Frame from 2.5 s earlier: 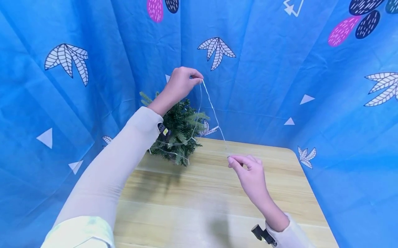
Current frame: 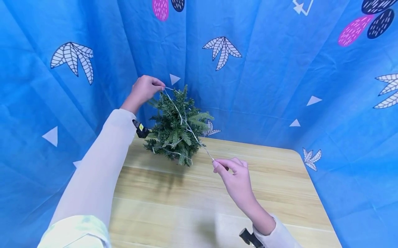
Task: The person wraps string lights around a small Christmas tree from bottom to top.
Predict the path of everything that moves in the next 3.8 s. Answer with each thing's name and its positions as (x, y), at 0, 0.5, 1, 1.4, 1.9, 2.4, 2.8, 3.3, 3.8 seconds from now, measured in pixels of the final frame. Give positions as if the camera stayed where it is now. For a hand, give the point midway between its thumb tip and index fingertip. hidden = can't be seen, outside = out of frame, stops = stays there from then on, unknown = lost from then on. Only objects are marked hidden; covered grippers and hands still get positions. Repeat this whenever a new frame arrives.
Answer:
white string lights: (185, 124) (184, 129) (188, 129) (188, 132) (188, 126) (186, 119) (186, 113) (184, 112) (181, 112)
left hand: (162, 86) (158, 91) (180, 112) (183, 133) (178, 123) (180, 117) (181, 113) (180, 111) (178, 109)
right hand: (210, 166) (208, 166) (211, 158) (212, 152) (221, 135) (212, 105) (193, 90) (176, 86) (177, 106)

